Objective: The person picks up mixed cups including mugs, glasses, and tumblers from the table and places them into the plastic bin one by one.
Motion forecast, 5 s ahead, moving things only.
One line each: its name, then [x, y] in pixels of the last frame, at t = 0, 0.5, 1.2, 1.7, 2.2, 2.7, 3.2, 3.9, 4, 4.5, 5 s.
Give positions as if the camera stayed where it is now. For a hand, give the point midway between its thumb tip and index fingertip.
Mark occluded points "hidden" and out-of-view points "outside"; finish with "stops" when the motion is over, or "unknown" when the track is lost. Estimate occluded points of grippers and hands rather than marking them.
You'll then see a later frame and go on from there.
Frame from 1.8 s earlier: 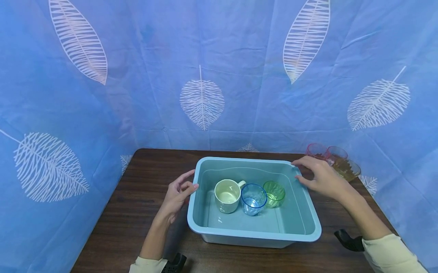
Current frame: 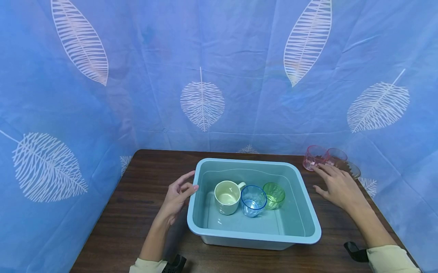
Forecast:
yellow transparent tumbler: [352, 171] [352, 171] [352, 171] [352, 171] [352, 171] [352, 171] [352, 171] [352, 171] [352, 171] [347, 179] [346, 178]
right hand: [319, 177] [324, 179] [331, 178] [333, 180] [340, 180] [345, 179] [348, 180] [354, 175] [354, 175] [361, 175] [359, 175]

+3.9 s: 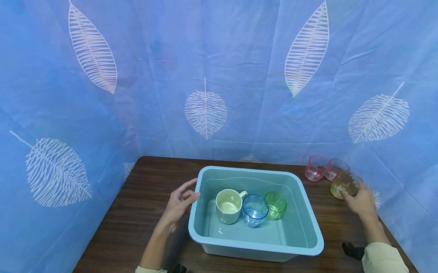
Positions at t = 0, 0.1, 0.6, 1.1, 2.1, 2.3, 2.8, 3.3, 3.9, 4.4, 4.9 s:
yellow transparent tumbler: [345, 185] [345, 185] [346, 185] [345, 185] [344, 184] [344, 184] [345, 186] [345, 188] [343, 191] [340, 192] [338, 192]

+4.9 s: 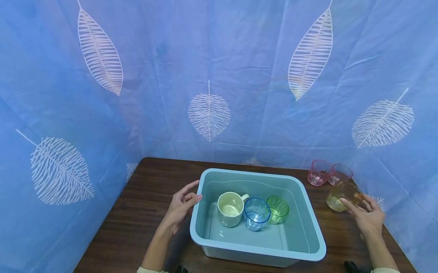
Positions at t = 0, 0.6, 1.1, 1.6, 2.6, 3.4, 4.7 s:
yellow transparent tumbler: [343, 196] [339, 192] [340, 190] [341, 189] [345, 187] [345, 189] [338, 186]
right hand: [358, 195] [354, 193] [356, 190] [355, 189] [363, 187] [364, 187] [353, 186]

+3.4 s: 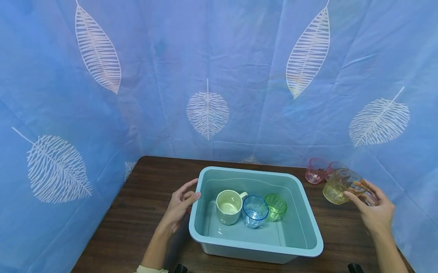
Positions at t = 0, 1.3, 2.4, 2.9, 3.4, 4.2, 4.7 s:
yellow transparent tumbler: [342, 187] [335, 183] [334, 181] [335, 180] [336, 177] [333, 178] [327, 181]
right hand: [360, 185] [350, 183] [351, 181] [352, 180] [353, 177] [350, 178] [346, 180]

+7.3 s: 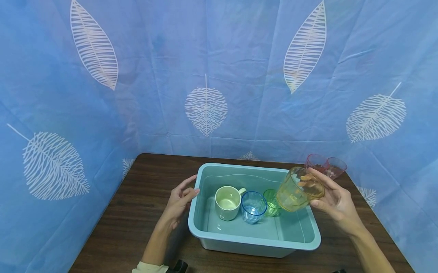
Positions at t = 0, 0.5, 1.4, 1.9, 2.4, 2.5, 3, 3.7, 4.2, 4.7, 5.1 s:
yellow transparent tumbler: [300, 190] [294, 192] [285, 197] [280, 199] [273, 198] [271, 198] [271, 197] [268, 195] [262, 195] [257, 196] [251, 197]
right hand: [315, 184] [310, 188] [299, 192] [293, 194] [285, 193] [284, 193] [282, 192] [278, 191] [273, 191] [267, 191] [260, 193]

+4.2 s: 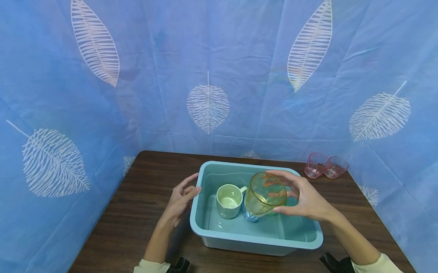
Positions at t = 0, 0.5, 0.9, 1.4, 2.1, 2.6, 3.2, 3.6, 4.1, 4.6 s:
yellow transparent tumbler: [265, 194] [259, 195] [253, 196] [252, 198] [247, 197] [238, 202] [231, 206] [228, 211] [225, 211] [220, 214]
right hand: [275, 190] [269, 190] [262, 192] [260, 192] [253, 192] [244, 197] [238, 203] [234, 207] [231, 207] [227, 212]

